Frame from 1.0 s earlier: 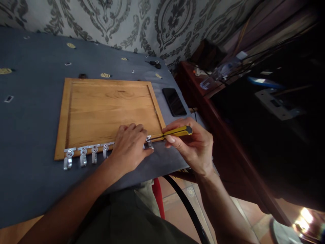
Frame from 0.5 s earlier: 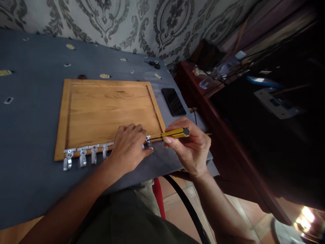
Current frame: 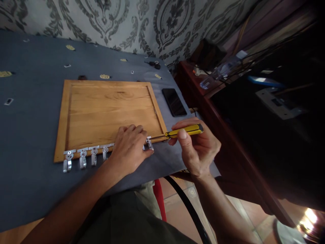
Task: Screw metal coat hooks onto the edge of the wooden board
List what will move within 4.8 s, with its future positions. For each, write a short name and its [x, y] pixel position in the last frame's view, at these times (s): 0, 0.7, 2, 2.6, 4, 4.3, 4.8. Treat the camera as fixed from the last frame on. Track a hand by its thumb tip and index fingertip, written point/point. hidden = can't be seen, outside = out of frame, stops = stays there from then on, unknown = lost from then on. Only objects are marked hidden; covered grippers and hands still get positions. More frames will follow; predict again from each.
right hand: [177, 129]/[173, 130] [170, 130]/[171, 132] [162, 132]/[165, 133] [185, 130]/[178, 131] [168, 132]/[166, 133] [165, 132]/[165, 133] [171, 132]/[168, 134]

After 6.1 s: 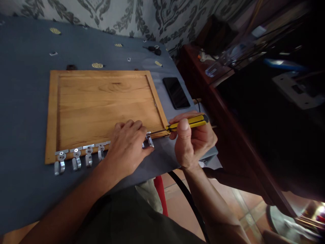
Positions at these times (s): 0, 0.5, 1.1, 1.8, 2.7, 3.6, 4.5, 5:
yellow and black screwdriver: [180, 125] [176, 127] [175, 128] [175, 129] [174, 129] [173, 128] [172, 129] [186, 127]
right hand: [182, 120]/[174, 124] [162, 123]/[169, 128] [176, 129]/[173, 118] [169, 128]/[176, 126] [180, 130]/[176, 114] [173, 133]/[173, 117] [162, 131]/[172, 128] [194, 118]/[194, 119]

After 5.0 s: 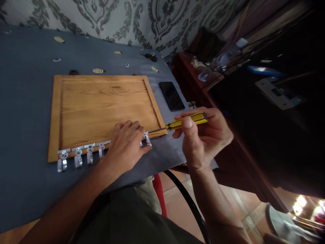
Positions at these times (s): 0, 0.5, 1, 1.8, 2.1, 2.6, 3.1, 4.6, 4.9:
yellow and black screwdriver: [179, 124] [171, 125] [167, 126] [165, 125] [167, 125] [167, 126] stops
right hand: [184, 116]/[185, 117] [170, 119]/[173, 120] [164, 127]/[163, 116] [166, 129]/[165, 116] [162, 127]/[172, 122] [160, 127]/[160, 123] [160, 127]/[160, 125] [158, 128]/[166, 129] [160, 130]/[163, 121]

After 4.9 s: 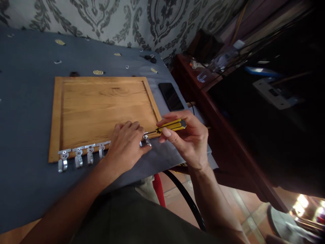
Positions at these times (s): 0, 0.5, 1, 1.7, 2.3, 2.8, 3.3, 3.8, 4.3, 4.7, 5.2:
yellow and black screwdriver: [167, 127] [166, 128] [176, 127] [169, 127] [165, 129] [166, 127] [165, 127] [168, 128] [172, 126] [170, 127] [169, 129]
right hand: [159, 130]/[162, 121] [154, 130]/[162, 128] [168, 125]/[171, 125] [161, 126]/[165, 127] [158, 133]/[159, 127] [158, 130]/[159, 125] [156, 130]/[157, 127] [160, 130]/[161, 126] [165, 126]/[166, 127] [164, 127]/[165, 127] [157, 133]/[164, 128]

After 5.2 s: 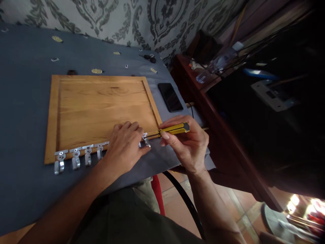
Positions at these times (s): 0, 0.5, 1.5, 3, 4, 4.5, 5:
right hand: [157, 134]/[164, 129] [159, 136]/[159, 131] [173, 137]/[167, 121] [173, 126]/[164, 123] [165, 125]/[164, 124] [165, 125]/[165, 122] [162, 122]/[166, 123]

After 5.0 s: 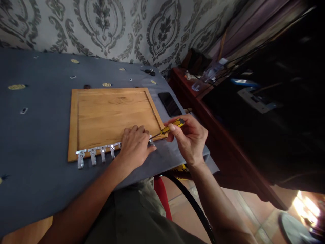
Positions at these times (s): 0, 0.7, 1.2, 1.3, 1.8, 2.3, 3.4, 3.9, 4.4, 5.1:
yellow and black screwdriver: [169, 129] [167, 129] [173, 131] [170, 132] [181, 133] [187, 122] [196, 132] [190, 132] [194, 134] [188, 132]
left hand: [154, 146]/[149, 139] [162, 120]/[161, 124] [181, 118]/[182, 122] [183, 119]/[182, 123] [186, 113]/[187, 122] [192, 108]/[193, 115] [214, 106]/[196, 116] [208, 110]/[192, 113] [213, 108]/[194, 116] [199, 100]/[190, 117]
right hand: [166, 123]/[168, 125] [163, 123]/[167, 124] [164, 130]/[166, 124] [163, 136]/[163, 131] [151, 147]/[149, 147] stops

